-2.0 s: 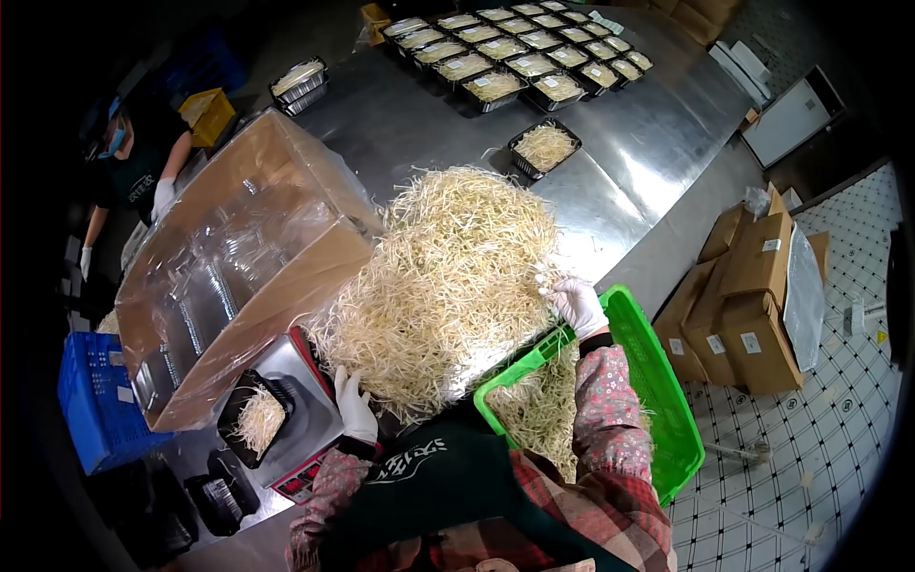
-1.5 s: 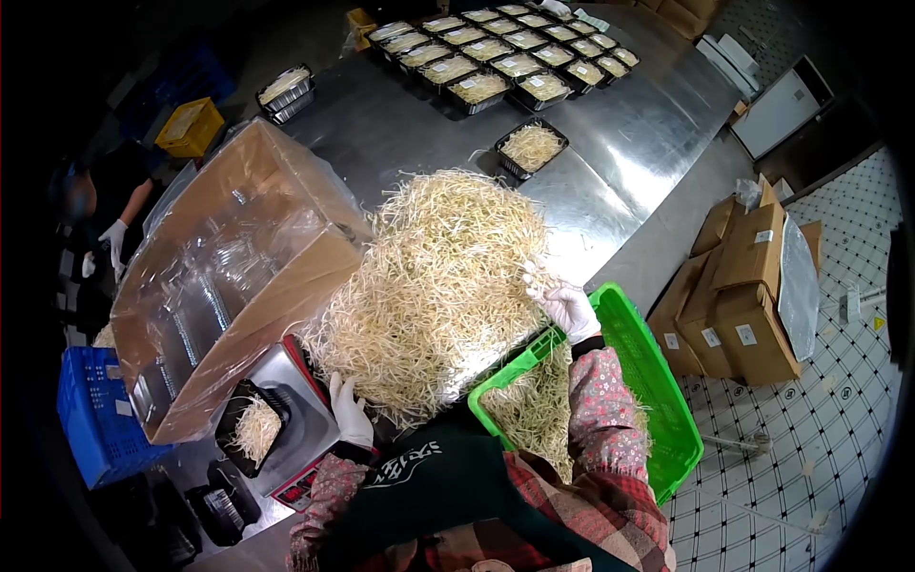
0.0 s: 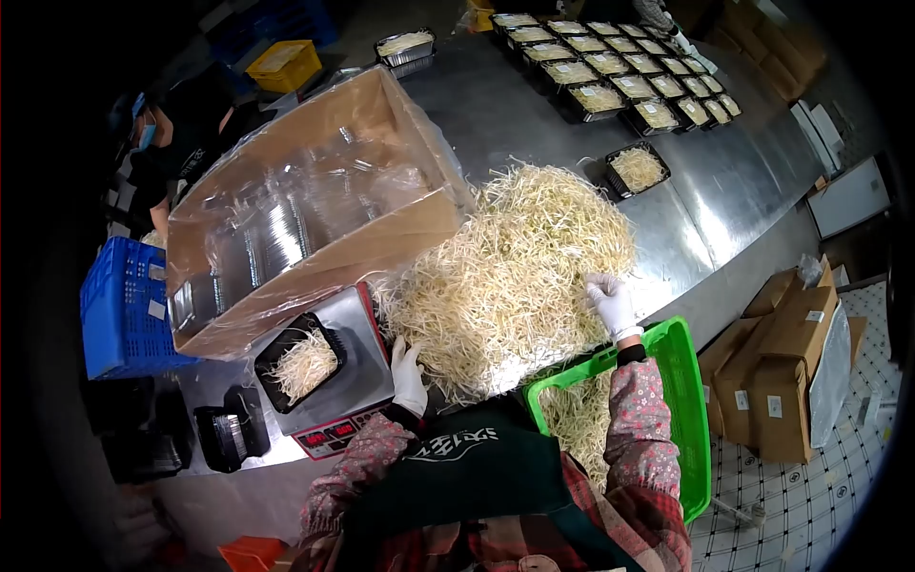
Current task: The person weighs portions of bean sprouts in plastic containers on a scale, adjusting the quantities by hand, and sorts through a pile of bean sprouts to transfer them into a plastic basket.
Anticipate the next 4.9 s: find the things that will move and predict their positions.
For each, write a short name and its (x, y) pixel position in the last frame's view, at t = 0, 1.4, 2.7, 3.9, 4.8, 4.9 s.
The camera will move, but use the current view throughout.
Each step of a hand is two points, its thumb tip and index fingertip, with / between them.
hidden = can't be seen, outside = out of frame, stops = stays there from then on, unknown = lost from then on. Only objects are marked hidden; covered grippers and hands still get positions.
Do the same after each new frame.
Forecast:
left hand: (417, 345)/(401, 334) (413, 339)/(405, 331) (415, 346)/(404, 336) (422, 346)/(409, 340) (436, 327)/(433, 322) (442, 317)/(440, 316)
right hand: (586, 285)/(584, 278) (602, 313)/(606, 301) (646, 254)/(642, 252) (518, 286)/(518, 287) (464, 310)/(474, 284) (456, 313)/(459, 296)

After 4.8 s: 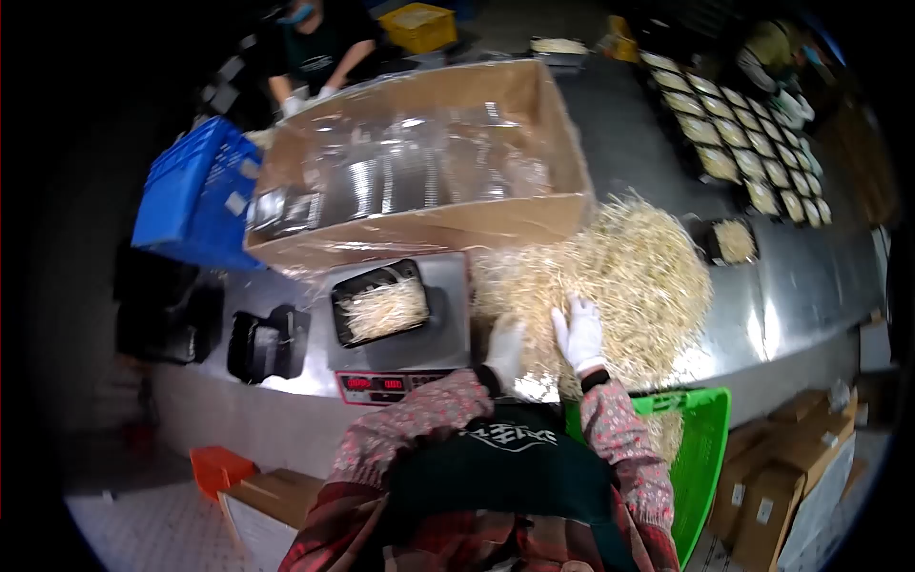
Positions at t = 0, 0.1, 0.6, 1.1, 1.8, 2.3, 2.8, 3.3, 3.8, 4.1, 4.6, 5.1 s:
left hand: (523, 319)/(518, 313) (532, 311)/(528, 310) (554, 353)/(536, 329) (548, 314)/(575, 263) (542, 309)/(578, 302) (508, 347)/(508, 307) (527, 352)/(554, 303) (540, 300)/(549, 296) (533, 313)/(565, 292) (512, 328)/(523, 311) (359, 335)/(352, 310) (395, 322)/(400, 303)
right hand: (556, 312)/(573, 292) (548, 313)/(555, 298) (602, 298)/(612, 270) (584, 328)/(594, 271) (646, 305)/(646, 298) (630, 306)/(644, 288) (564, 340)/(613, 277) (592, 337)/(611, 299) (603, 323)/(625, 283) (593, 282)/(623, 253) (559, 327)/(602, 274) (541, 334)/(565, 285)

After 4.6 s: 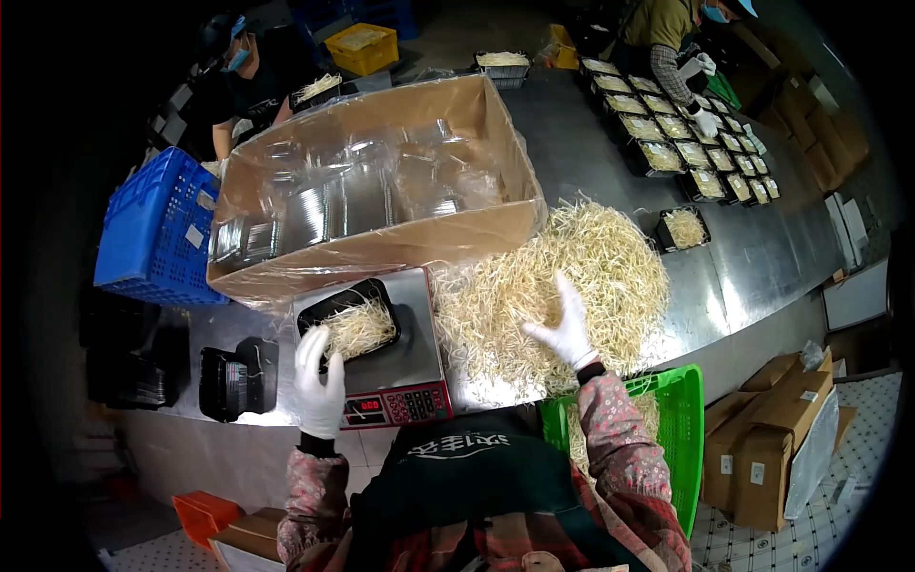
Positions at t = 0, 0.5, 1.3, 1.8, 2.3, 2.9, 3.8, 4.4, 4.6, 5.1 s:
black plastic tray: (349, 322) (355, 320) (364, 323) (371, 319) (367, 322) (369, 320) (348, 299) stops
left hand: (334, 357)/(325, 333) (366, 342)/(369, 323) (289, 330)/(301, 306) (328, 330)/(314, 305) (381, 358)/(357, 302) (346, 353)/(324, 304) (390, 339)/(369, 306) (500, 336)/(514, 322) (490, 309)/(502, 273) (473, 323)/(490, 294)
right hand: (525, 328)/(560, 273) (508, 338)/(525, 289) (370, 331)/(340, 260) (347, 360)/(336, 315) (399, 328)/(378, 276) (473, 291)/(480, 277) (461, 372)/(468, 329) (546, 343)/(542, 329) (541, 319)/(539, 273) (580, 341)/(593, 290)

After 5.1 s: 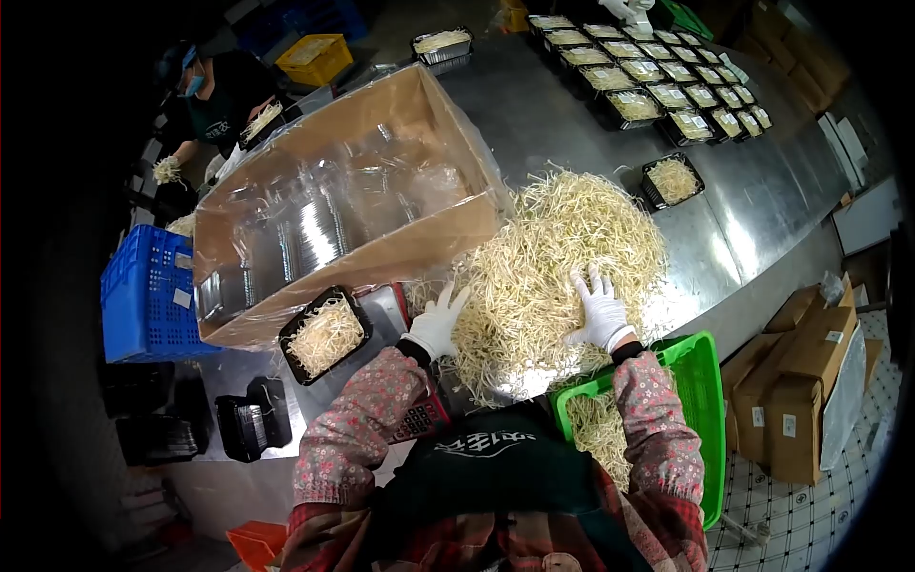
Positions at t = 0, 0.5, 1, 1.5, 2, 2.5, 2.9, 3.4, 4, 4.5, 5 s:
black plastic tray: hidden hidden hidden hidden (245, 428) (245, 428) (232, 429) (191, 424) (470, 336) (464, 351) (449, 365)
pile of bean sprouts: (555, 279) (555, 277) (561, 281) (555, 283) (546, 287) (543, 286) (531, 301) (522, 302) (537, 295) stops
left hand: (453, 331)/(465, 298) (508, 346)/(540, 321) (519, 329)/(535, 287) (507, 325)/(531, 304) (322, 378)/(310, 364) (279, 443)/(277, 442) (256, 447)/(237, 448) (216, 445)/(211, 443) (432, 381)/(437, 372) (430, 394)/(436, 383) (427, 408)/(429, 393)
right hand: (571, 330)/(575, 274) (556, 315)/(554, 278) (552, 338)/(562, 291) (554, 316)/(555, 284) (507, 359)/(537, 285) (524, 332)/(546, 274) (552, 310)/(553, 287) (555, 308)/(559, 282) (452, 372)/(432, 302) (467, 332)/(459, 309) (433, 353)/(419, 344)

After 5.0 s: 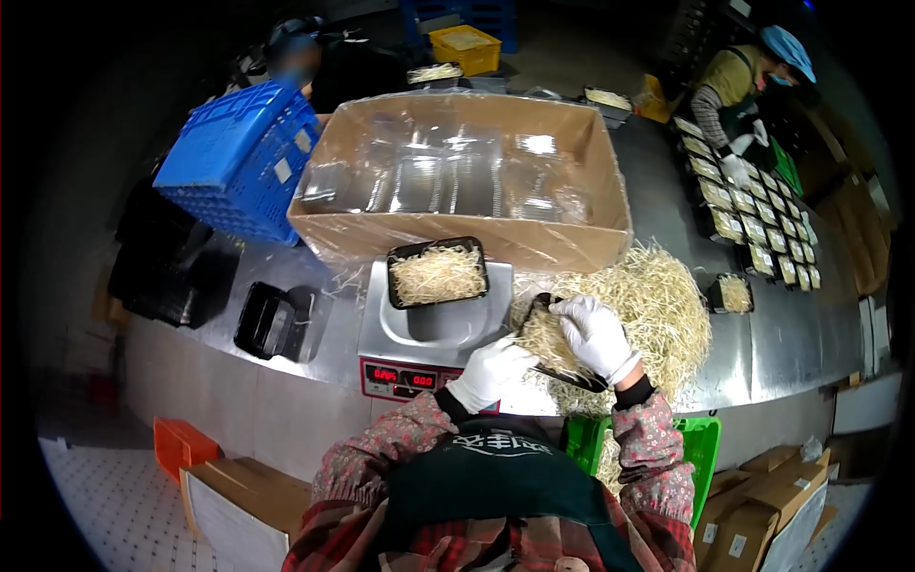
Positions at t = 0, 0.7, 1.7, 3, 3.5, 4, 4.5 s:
black plastic tray: (562, 343) (298, 302) (327, 322) stops
pile of bean sprouts: (629, 322) (629, 322) (636, 328) (639, 320) (642, 323) stops
left hand: (525, 372)/(537, 359) (301, 349)/(297, 344) (576, 405)/(614, 363) (588, 349)/(604, 324) (626, 307)/(645, 278) (601, 316)/(621, 307) (621, 307)/(633, 287)
right hand: (567, 323)/(557, 312) (430, 379)/(424, 340) (599, 396)/(631, 346) (613, 339)/(631, 315) (641, 309)/(657, 284) (659, 364)/(664, 349) (657, 333)/(661, 318)

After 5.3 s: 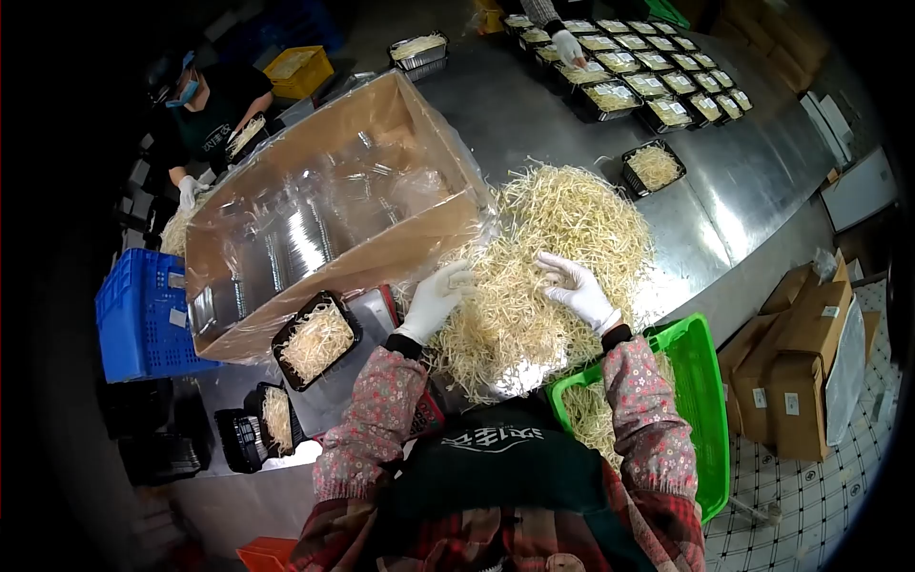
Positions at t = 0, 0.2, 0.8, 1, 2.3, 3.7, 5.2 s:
black plastic tray: (242, 439) (242, 439) (242, 439) (242, 439) (242, 439) (241, 441) (426, 334)
pile of bean sprouts: (540, 275) (538, 273) (542, 269) (542, 270) (549, 271) (520, 279) (478, 322)
left hand: (461, 297)/(467, 263) (444, 285)/(446, 257) (494, 385)/(496, 337) (492, 362)/(500, 310) (501, 335)/(534, 283) (257, 436)/(231, 440) (397, 400)/(405, 381)
right hand: (545, 292)/(540, 252) (546, 273)/(539, 246) (529, 374)/(518, 323) (537, 358)/(515, 298) (527, 357)/(545, 291) (511, 325)/(542, 266) (452, 315)/(452, 267)

